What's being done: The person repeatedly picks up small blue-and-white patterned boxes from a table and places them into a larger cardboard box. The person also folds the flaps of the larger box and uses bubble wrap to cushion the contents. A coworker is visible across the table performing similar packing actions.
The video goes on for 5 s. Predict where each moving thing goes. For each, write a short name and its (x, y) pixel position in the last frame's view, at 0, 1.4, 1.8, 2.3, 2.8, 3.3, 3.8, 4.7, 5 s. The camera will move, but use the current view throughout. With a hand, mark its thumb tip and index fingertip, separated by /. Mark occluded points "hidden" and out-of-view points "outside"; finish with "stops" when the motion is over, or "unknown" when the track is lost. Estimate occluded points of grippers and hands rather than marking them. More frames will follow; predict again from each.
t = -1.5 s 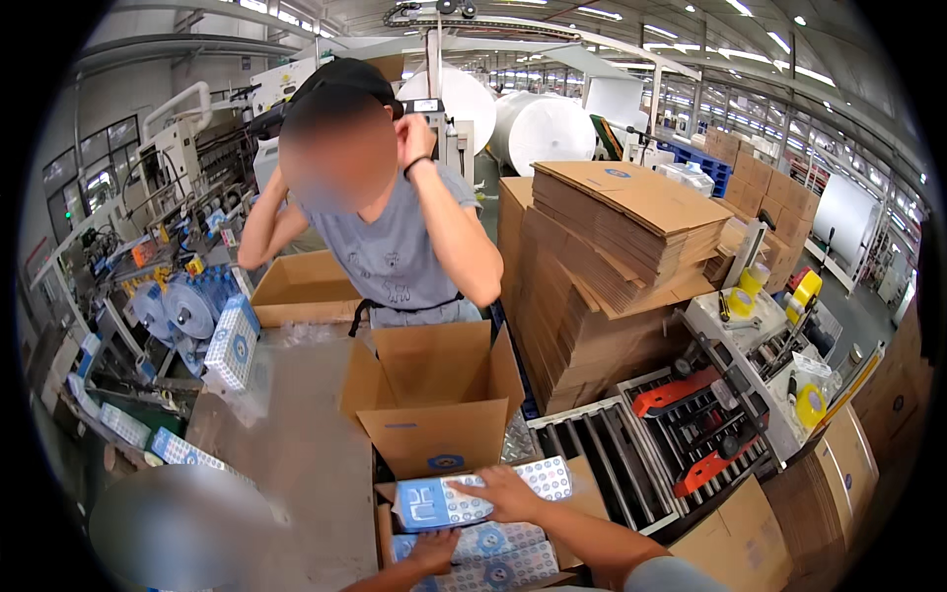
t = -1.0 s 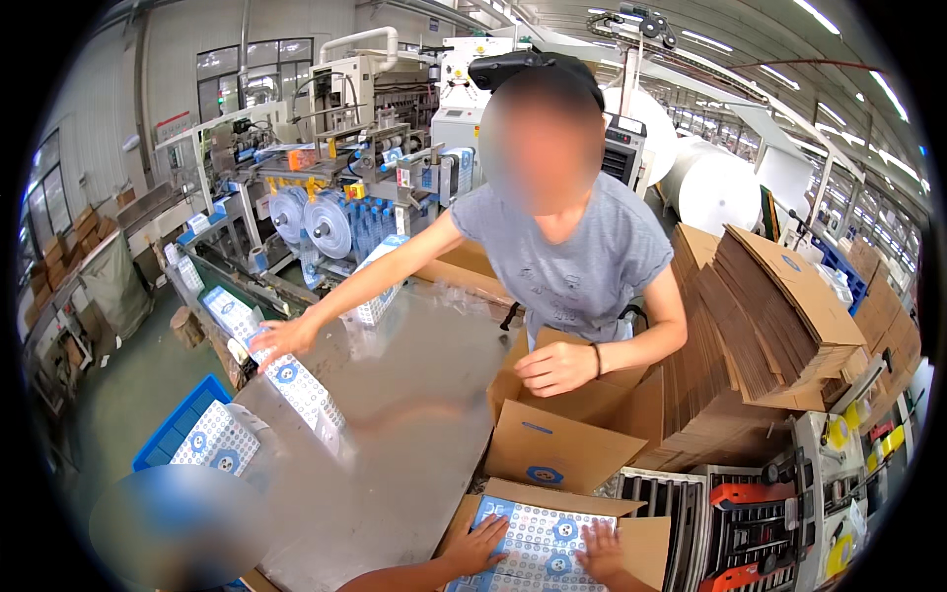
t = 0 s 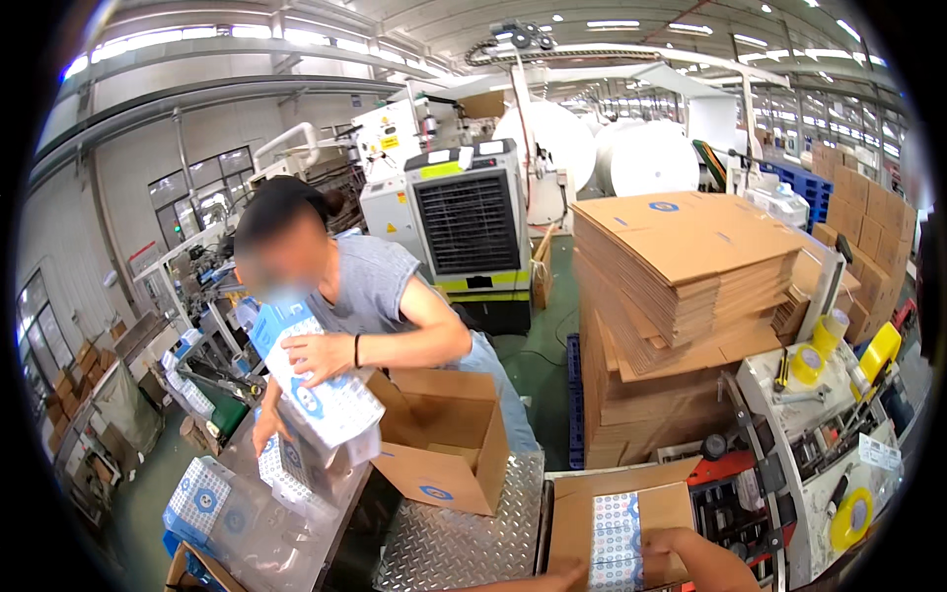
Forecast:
filled cardboard box: (621, 533) (730, 507) (730, 507) (730, 507) hidden hidden hidden hidden hidden
foldable cardboard box with blue logo: outside outside hidden outside (370, 521) (393, 532) (466, 588) (394, 544) (426, 528)
left hand: outside/(599, 562) (594, 557)/(593, 549) outside (460, 582)/(469, 559) (334, 508)/(318, 493) (363, 487)/(356, 493) outside/(410, 553) (368, 557)/(371, 525) (326, 529)/(358, 531)
right hand: (637, 555)/(640, 556) outside outside outside (599, 515)/(614, 481) (492, 573)/(497, 566) outside (558, 581)/(559, 585) (611, 555)/(607, 549)

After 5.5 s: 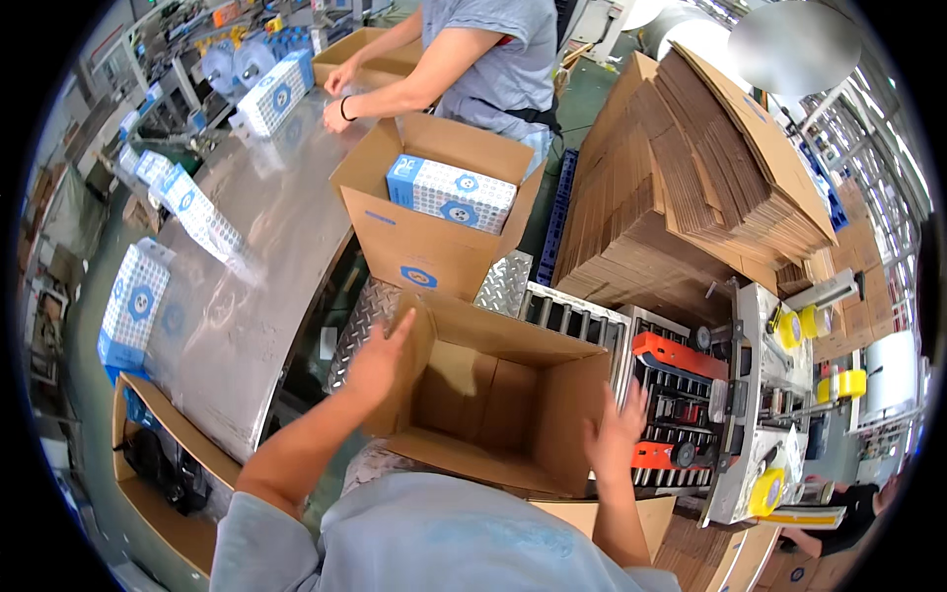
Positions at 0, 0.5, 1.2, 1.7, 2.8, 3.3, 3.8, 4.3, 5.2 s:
foldable cardboard box with blue logo: (488, 397) (470, 394) (337, 336) stops
bunch of clear plastic pieces: hidden hidden hidden hidden (270, 462) (190, 469) (209, 387) (190, 368) (196, 359)
blue-and-white tissue pack: hidden hidden (189, 210) (189, 210) (189, 210) (189, 210) (189, 210) (189, 210) (234, 232)
left hand: (399, 364)/(400, 314) (400, 393)/(385, 389) (253, 513)/(259, 516) (293, 480)/(318, 494) (258, 488)/(263, 467) (182, 484)/(183, 468) (201, 395)/(206, 392) (169, 373)/(177, 382) (132, 341)/(120, 298)
right hand: (590, 417)/(611, 384) (584, 441)/(578, 431) (327, 390)/(348, 378) (260, 460)/(250, 440) (255, 484)/(260, 465) (176, 480)/(177, 464) (195, 381)/(202, 369) (199, 342)/(210, 322) (232, 240)/(226, 192)

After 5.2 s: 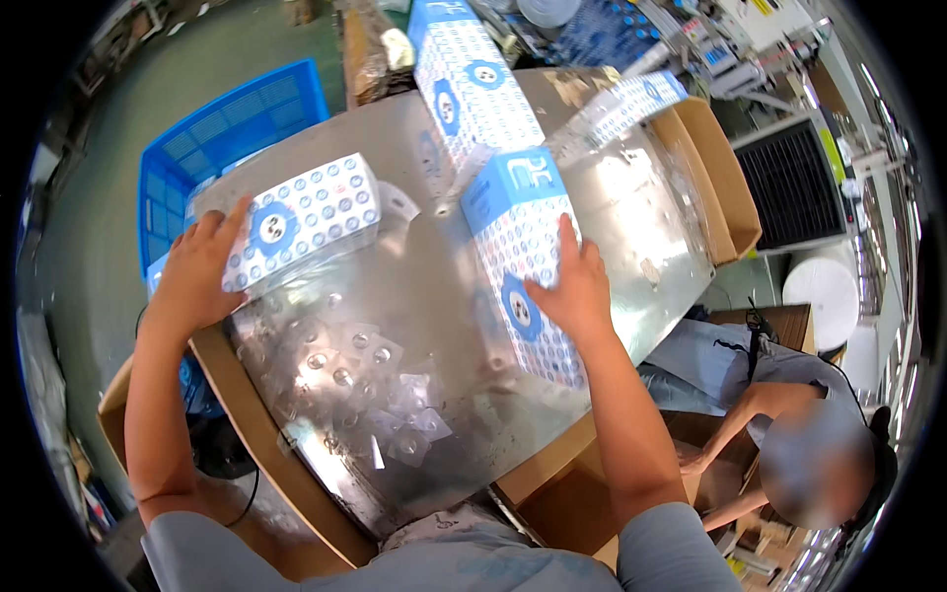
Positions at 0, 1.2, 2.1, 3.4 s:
blue-and-white tissue pack: (527, 266) (708, 533) (520, 468) hidden
blue-and-white tissue pack: (471, 86) (670, 438) (491, 488) hidden
blue-and-white tissue pack: hidden (514, 184) (514, 184) (594, 338)
left hand: (238, 299)/(244, 197) (659, 394)/(663, 398) (480, 478)/(494, 468) (482, 218)/(516, 172)
right hand: (530, 289)/(570, 218) (700, 556)/(717, 539) (520, 475)/(526, 447) (547, 369)/(596, 316)

